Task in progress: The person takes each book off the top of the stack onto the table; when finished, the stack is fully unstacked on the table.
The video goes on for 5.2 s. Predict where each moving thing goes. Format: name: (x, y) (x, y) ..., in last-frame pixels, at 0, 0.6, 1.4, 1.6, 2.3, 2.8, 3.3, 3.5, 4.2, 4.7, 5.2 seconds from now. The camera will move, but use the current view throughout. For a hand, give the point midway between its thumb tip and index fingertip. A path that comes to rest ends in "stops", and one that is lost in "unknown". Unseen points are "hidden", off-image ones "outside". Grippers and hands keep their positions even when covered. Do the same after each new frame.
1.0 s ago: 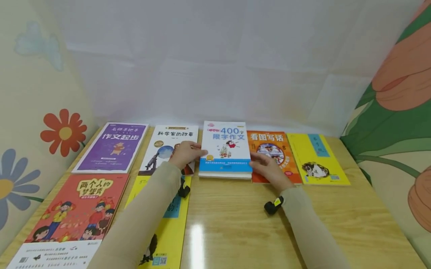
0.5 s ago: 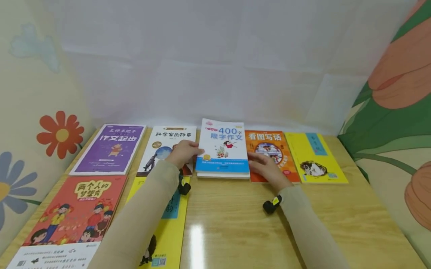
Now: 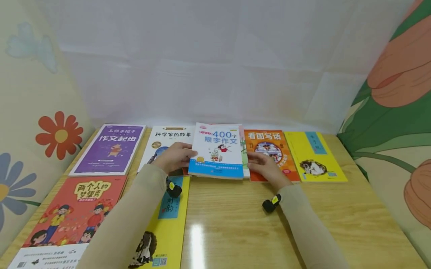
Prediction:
white and blue 400-word composition book: (217, 150) (216, 156) (216, 216) (218, 226) (221, 215) stops
pink book with crab cover: (243, 149) (243, 149) (243, 149) (243, 149) (243, 149) (243, 149) (243, 149) (243, 149) (225, 148) (227, 148) (236, 153)
left hand: (183, 148) (180, 155) (174, 213) (175, 228) (178, 210) (180, 203) (183, 156) (188, 152) (187, 155) stops

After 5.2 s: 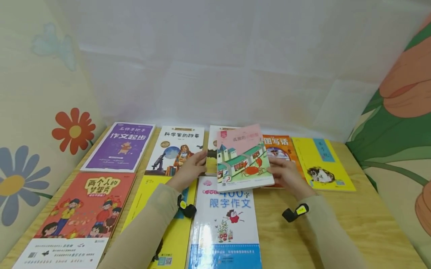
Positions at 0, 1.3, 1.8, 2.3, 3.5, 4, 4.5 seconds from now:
pink book with crab cover: (244, 156) hidden hidden (293, 226) (282, 234) stops
white book with yellow sunset cover: (213, 148) (213, 148) (213, 148) (213, 148) (213, 148) (227, 154) (229, 153)

